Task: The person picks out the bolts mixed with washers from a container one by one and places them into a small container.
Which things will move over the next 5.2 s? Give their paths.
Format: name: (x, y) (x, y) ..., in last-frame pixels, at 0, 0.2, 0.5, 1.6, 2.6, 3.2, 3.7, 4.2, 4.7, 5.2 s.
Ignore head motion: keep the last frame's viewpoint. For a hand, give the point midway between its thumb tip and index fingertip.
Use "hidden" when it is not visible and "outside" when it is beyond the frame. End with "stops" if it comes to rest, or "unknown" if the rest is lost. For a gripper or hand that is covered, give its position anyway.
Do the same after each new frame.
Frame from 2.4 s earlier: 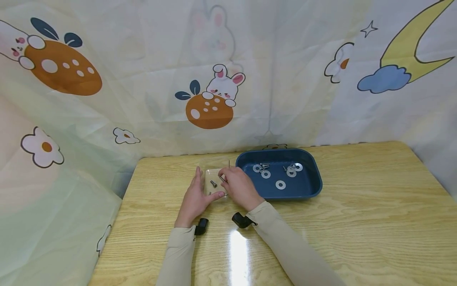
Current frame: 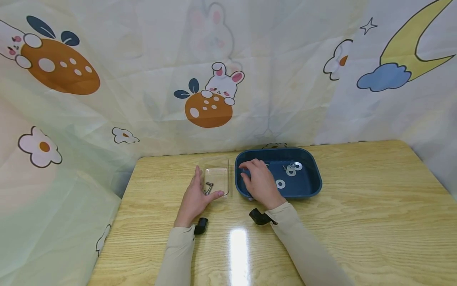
right hand: (242, 172) (245, 171) (249, 170) (260, 170) (264, 174) (265, 176) (264, 176) (265, 175) (263, 177) (260, 170)

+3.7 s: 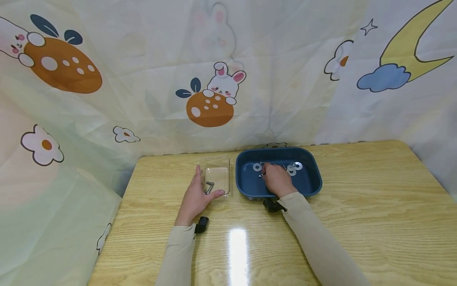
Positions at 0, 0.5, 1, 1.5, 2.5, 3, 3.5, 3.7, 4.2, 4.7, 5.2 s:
slim metal bolt: hidden hidden (262, 172) (260, 169) (254, 169) (249, 170) (242, 172) (239, 172) (234, 173) (229, 175) (227, 177)
right hand: (264, 175) (265, 174) (264, 176) (261, 170) (253, 170) (249, 170) (241, 172) (239, 173) (233, 174) (228, 176) (225, 178)

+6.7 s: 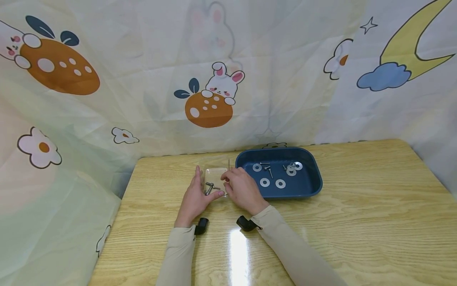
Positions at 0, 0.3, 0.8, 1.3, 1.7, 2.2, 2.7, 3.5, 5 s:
right hand: (225, 182) (228, 179) (238, 174) (248, 172) (253, 170) (261, 168) (265, 170) (268, 174) (270, 176)

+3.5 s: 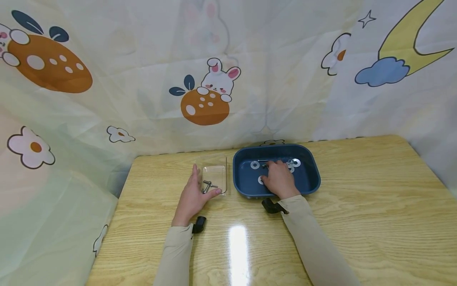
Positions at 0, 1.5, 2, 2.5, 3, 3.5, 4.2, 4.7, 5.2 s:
silver metal bolt: hidden (267, 171) (266, 169) (263, 166) (258, 166) (254, 167) (240, 174) (230, 177) (223, 178)
right hand: (266, 171) (268, 174) (268, 170) (264, 166) (258, 166) (253, 166) (238, 173) (228, 177) (222, 180)

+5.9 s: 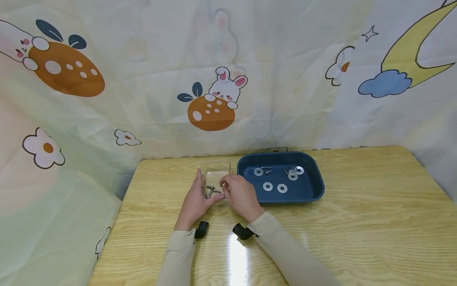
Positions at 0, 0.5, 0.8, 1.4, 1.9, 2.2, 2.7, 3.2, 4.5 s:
right hand: (223, 187) (224, 188) (224, 188) (235, 183) (246, 179) (252, 179) (259, 182) (268, 181) (285, 180)

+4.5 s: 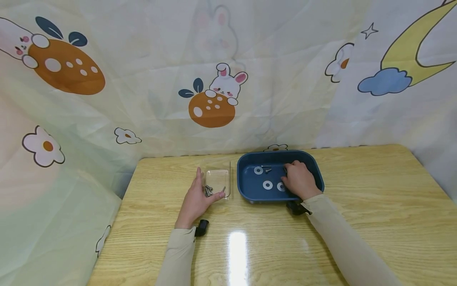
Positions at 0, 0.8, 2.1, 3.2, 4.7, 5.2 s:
short metal bolt: hidden (286, 172) (284, 171) (276, 171) (252, 176) (242, 178)
right hand: (286, 172) (287, 174) (287, 172) (277, 171) (251, 176) (241, 178)

